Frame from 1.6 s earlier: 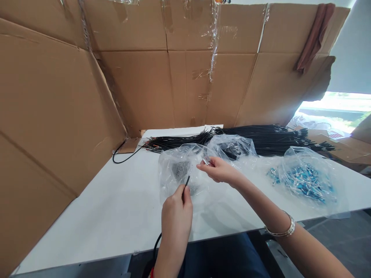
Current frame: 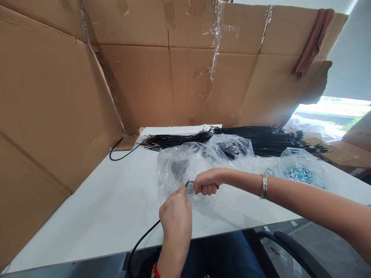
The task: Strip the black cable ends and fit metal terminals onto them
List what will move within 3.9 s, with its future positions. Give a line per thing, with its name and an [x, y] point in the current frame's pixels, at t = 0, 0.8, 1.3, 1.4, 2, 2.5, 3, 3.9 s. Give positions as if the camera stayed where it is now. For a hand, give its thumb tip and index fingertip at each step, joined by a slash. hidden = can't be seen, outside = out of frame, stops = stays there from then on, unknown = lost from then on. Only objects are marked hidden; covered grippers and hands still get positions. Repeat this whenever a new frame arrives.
black cable: [145, 235] [178, 216] [176, 223] [175, 225] [173, 228] [179, 223] [206, 191] [212, 204]
small metal snips: [193, 183] [203, 167] [198, 175] [198, 176] [194, 182] [200, 170] [233, 182] [249, 198]
left hand: [181, 194]/[184, 188] [186, 179]/[184, 191] [187, 181]/[187, 194] [188, 181]/[187, 194] [189, 181]/[190, 192] [188, 179]/[193, 186] [208, 195]/[211, 208] [213, 206]/[217, 202]
right hand: [191, 196]/[194, 197] [202, 173]/[203, 179] [194, 182]/[206, 183] [194, 182]/[207, 182] [192, 185]/[203, 189] [195, 175]/[204, 178] [209, 190]/[206, 184] [215, 205]/[222, 205]

